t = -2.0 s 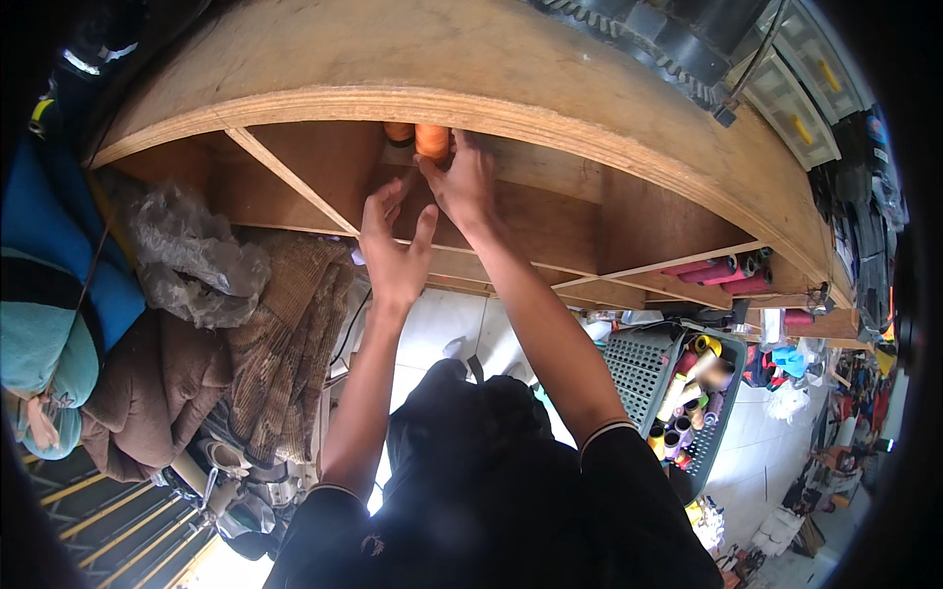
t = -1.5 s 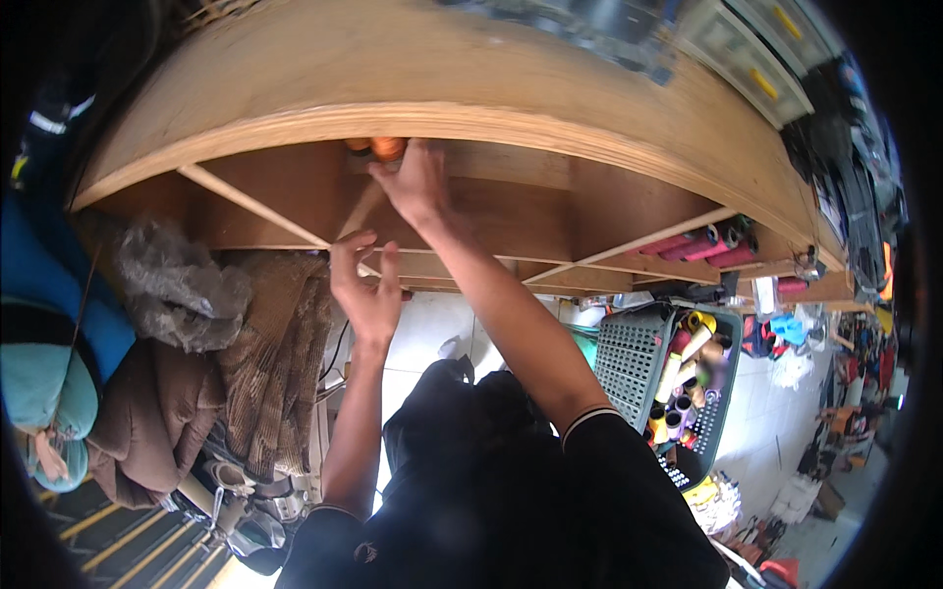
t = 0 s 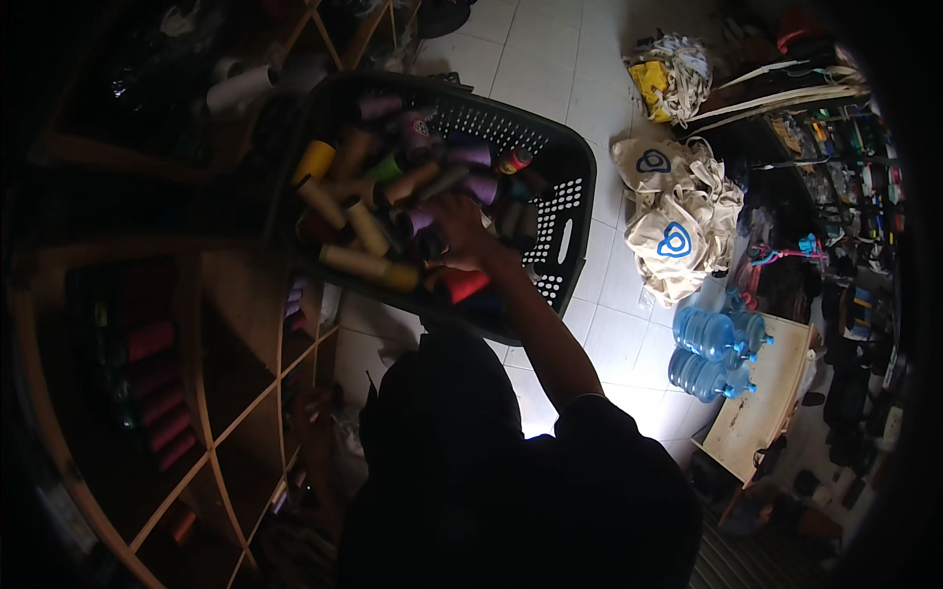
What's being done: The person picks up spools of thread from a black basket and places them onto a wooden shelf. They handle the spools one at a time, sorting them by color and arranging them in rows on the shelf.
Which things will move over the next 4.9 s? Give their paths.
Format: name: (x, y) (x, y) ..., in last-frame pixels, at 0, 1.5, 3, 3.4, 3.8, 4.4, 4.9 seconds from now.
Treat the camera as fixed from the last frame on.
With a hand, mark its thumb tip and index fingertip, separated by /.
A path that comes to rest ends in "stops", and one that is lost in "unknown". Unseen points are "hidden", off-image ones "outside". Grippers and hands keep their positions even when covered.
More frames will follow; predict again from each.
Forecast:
light purple thread spool: hidden (328, 345) (268, 418) (263, 422) (263, 404) (259, 406) (272, 333)
light purple thread spool: hidden (357, 343) (296, 404) (292, 408) (292, 393) (287, 392) (309, 324)
purple thread spool: (479, 187) (479, 187) hidden (494, 184) (503, 201) (510, 215) (510, 215)
light purple thread spool: (469, 153) (469, 153) (467, 147) (507, 165) (525, 186) (536, 184) (473, 184)
left hand: (327, 396)/(317, 387) (356, 366)/(330, 344) (300, 417)/(283, 404) (295, 419)/(286, 401) (287, 408)/(289, 383) (284, 407)/(288, 381) (305, 347)/(302, 324)
right hand: (434, 261)/(425, 205) (458, 212)/(460, 202) (482, 180)/(491, 160) (496, 190)/(517, 174) (508, 213)/(520, 189) (518, 199)/(528, 192) (465, 210)/(480, 191)

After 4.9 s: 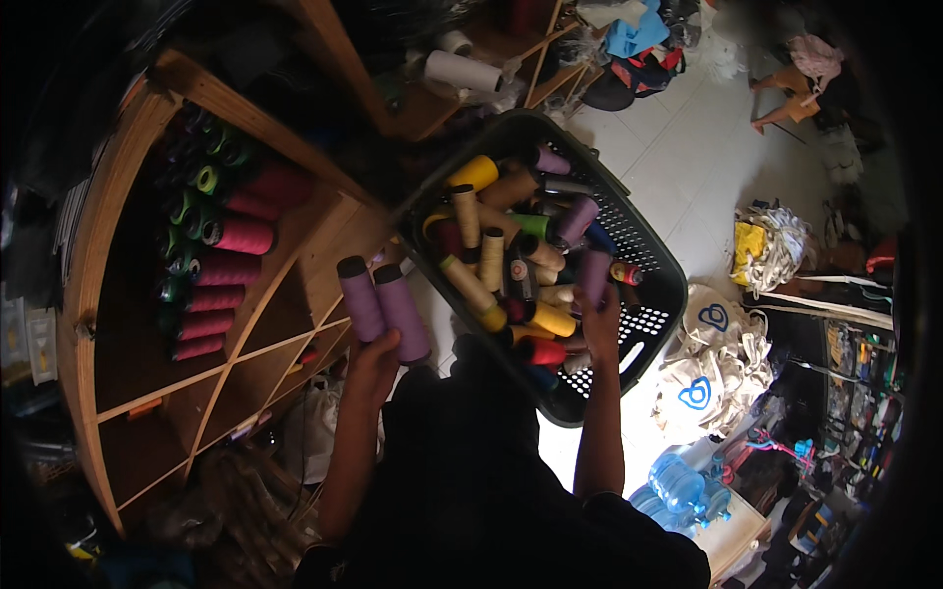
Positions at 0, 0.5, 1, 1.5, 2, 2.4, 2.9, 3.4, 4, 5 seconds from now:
light purple thread spool: (361, 300) (315, 331) (281, 386) (233, 434) (217, 490) (217, 491) (184, 466) (167, 429) (157, 429) (168, 357)
light purple thread spool: (401, 314) (350, 334) (314, 381) (261, 413) (232, 468) (231, 470) (196, 445) (179, 409) (170, 362) (156, 379)
light purple thread spool: (551, 161) (549, 160) (598, 175) (406, 339) (197, 399) (163, 367) (163, 378) hidden hidden (147, 394)
light purple thread spool: (594, 275) (604, 289) (614, 302) (621, 313) stops
left hand: (390, 333)/(390, 307) (344, 350)/(345, 328) (311, 398)/(312, 372) (268, 427)/(264, 404) (241, 476)/(236, 462) (240, 479)/(234, 464) (208, 454)/(207, 443) (186, 420)/(183, 410) (175, 420)/(172, 411) (185, 361)/(169, 358)
right hand: (578, 294)/(593, 283) (551, 186)/(556, 153) (599, 181)/(616, 170) (397, 376)/(396, 328) (212, 422)/(195, 395) (171, 378)/(157, 357) (163, 379)/(157, 360) (187, 418)/(182, 395) (166, 364)/(159, 343) (168, 347)/(165, 324)

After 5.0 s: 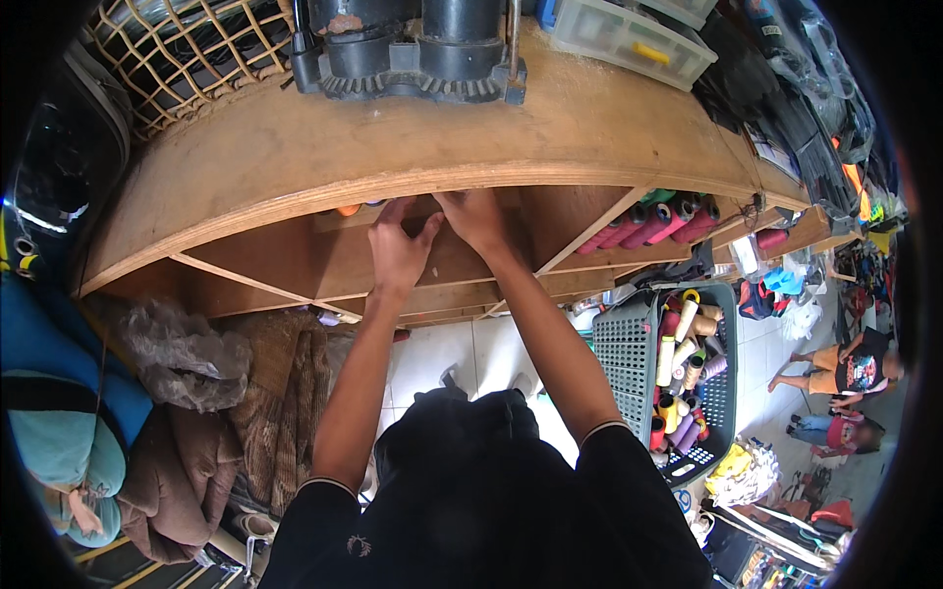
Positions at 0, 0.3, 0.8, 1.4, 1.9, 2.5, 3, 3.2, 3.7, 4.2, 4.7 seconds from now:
light purple thread spool: (427, 193) (437, 192) (420, 194) (398, 197) (397, 187) (397, 176) hidden hidden hidden hidden hidden
purple thread spool with round label: (713, 367) (713, 367) (713, 367) (713, 367) (713, 367) (713, 367) (713, 367) (708, 365) (714, 369) (574, 341) (572, 334)
left hand: (434, 216)/(412, 193) (427, 216)/(411, 197) (401, 203)/(392, 195) (354, 203)/(350, 200) (345, 218)/(340, 220) (452, 323)/(448, 325) (524, 327)/(518, 327) (553, 332)/(545, 333) (654, 376)/(672, 341) (561, 347)/(553, 312) (566, 336)/(556, 308)
right hand: (428, 184)/(440, 165) (422, 184)/(436, 167) (428, 204)/(439, 180) (406, 218)/(404, 195) (439, 276)/(442, 267) (638, 384)/(634, 392) (688, 372)/(686, 388) (690, 357)/(692, 378) (679, 380)/(699, 366) (665, 412)/(673, 414) (654, 423)/(675, 426)

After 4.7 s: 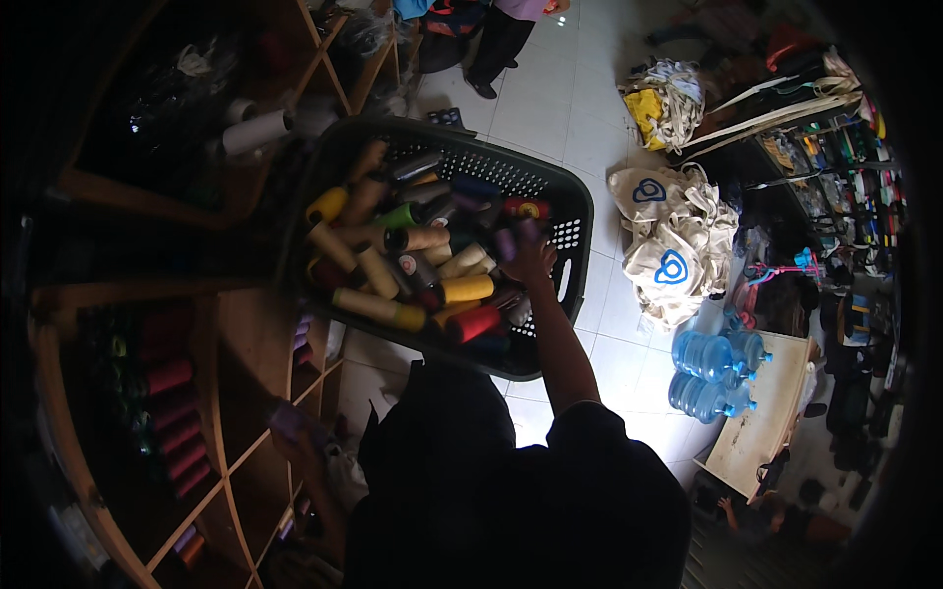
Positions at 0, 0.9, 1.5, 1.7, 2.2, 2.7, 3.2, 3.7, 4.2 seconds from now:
purple thread spool: (505, 247) (509, 273) stops
light purple thread spool: (528, 236) hidden hidden hidden (495, 197) (502, 258) (364, 303) (299, 382) (282, 434)
purple thread spool with round label: (296, 424) (306, 415) (307, 453) (300, 453) (351, 372) (447, 308) (439, 312) stops
left hand: (299, 425)/(282, 405) (305, 411)/(293, 399) (307, 445)/(289, 440) (307, 444)/(291, 439) (366, 386)/(344, 360) (459, 317)/(439, 280) (381, 314)/(364, 296) (325, 389)/(298, 372) (308, 433)/(286, 423)
right hand: (498, 261)/(521, 229) (486, 239)/(492, 216) (465, 217)/(470, 200) (465, 207)/(477, 193) (504, 204)/(516, 191) (525, 276)/(522, 264) (466, 208)/(487, 197) (485, 194)/(504, 192) (519, 178)/(527, 174)

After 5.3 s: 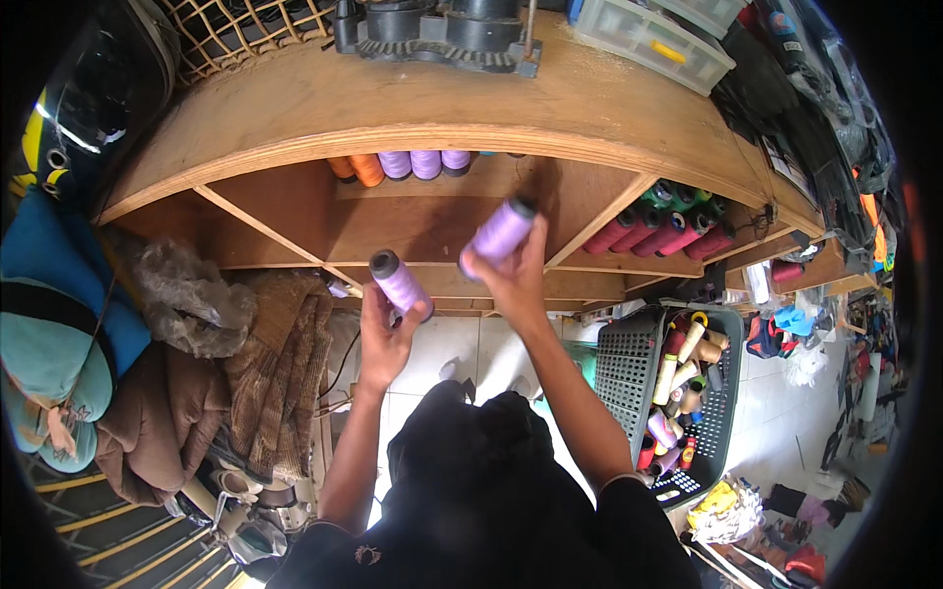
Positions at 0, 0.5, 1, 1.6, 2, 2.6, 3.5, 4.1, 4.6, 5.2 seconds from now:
light purple thread spool: (401, 286) (409, 240) (439, 207) (511, 181) (517, 176) (512, 177) hidden hidden hidden hidden
light purple thread spool: (498, 236) (494, 173) (489, 171) (482, 168) (482, 168) (482, 168) (482, 168) (482, 168) hidden hidden
left hand: (425, 302)/(401, 276) (428, 261)/(407, 234) (456, 229)/(440, 202) (466, 207)/(443, 179) (414, 198)/(368, 177) (414, 204)/(376, 183) (432, 222)/(419, 200) (434, 315)/(436, 297) (537, 352)/(547, 336) (540, 342)/(542, 329)
right hand: (469, 258)/(516, 209) (478, 164)/(500, 148) (479, 208)/(515, 167) (499, 185)/(527, 166) (508, 172)/(524, 161) (502, 181)/(527, 160) (469, 199)/(486, 182) (524, 356)/(522, 350) (650, 460)/(656, 467) (677, 416)/(673, 418)

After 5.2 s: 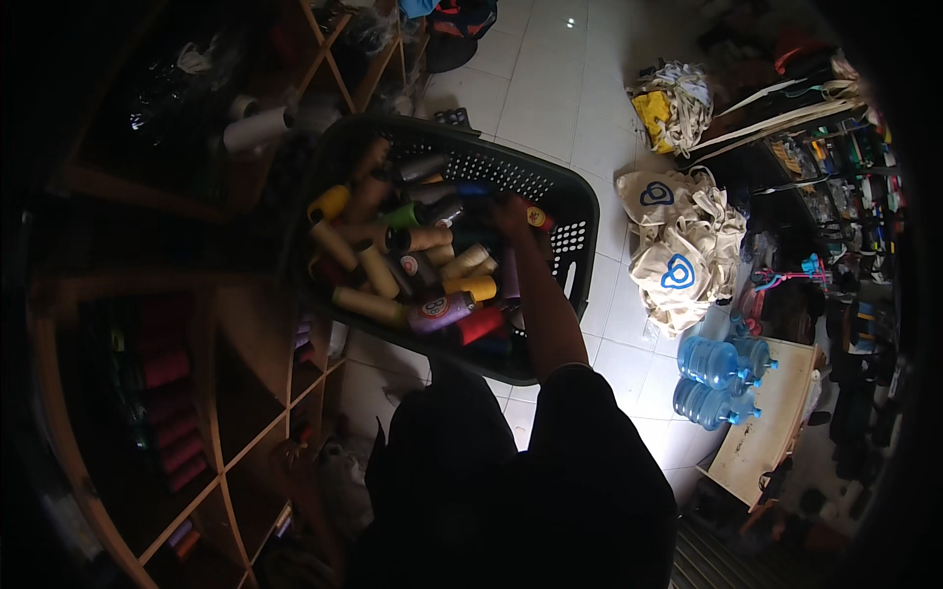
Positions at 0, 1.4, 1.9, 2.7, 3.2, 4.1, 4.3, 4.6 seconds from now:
mauve thread spool: hidden hidden hidden (513, 208) (358, 344) (296, 429) (293, 438) (288, 455)
purple thread spool: hidden hidden hidden hidden hidden (402, 167) (420, 153) (449, 194)
left hand: (299, 451)/(289, 445) (311, 440)/(307, 433) (316, 448)/(310, 441) (342, 396)/(333, 383) (374, 358)/(349, 331) (318, 434)/(289, 420) (317, 435)/(289, 422) (311, 458)/(280, 449)
right hand: (488, 204)/(493, 204) (474, 224)/(469, 215) (465, 230)/(463, 209) (508, 213)/(510, 206) (405, 243)/(401, 231) (386, 168)/(397, 168) (428, 155)/(437, 129) (434, 216)/(475, 162)

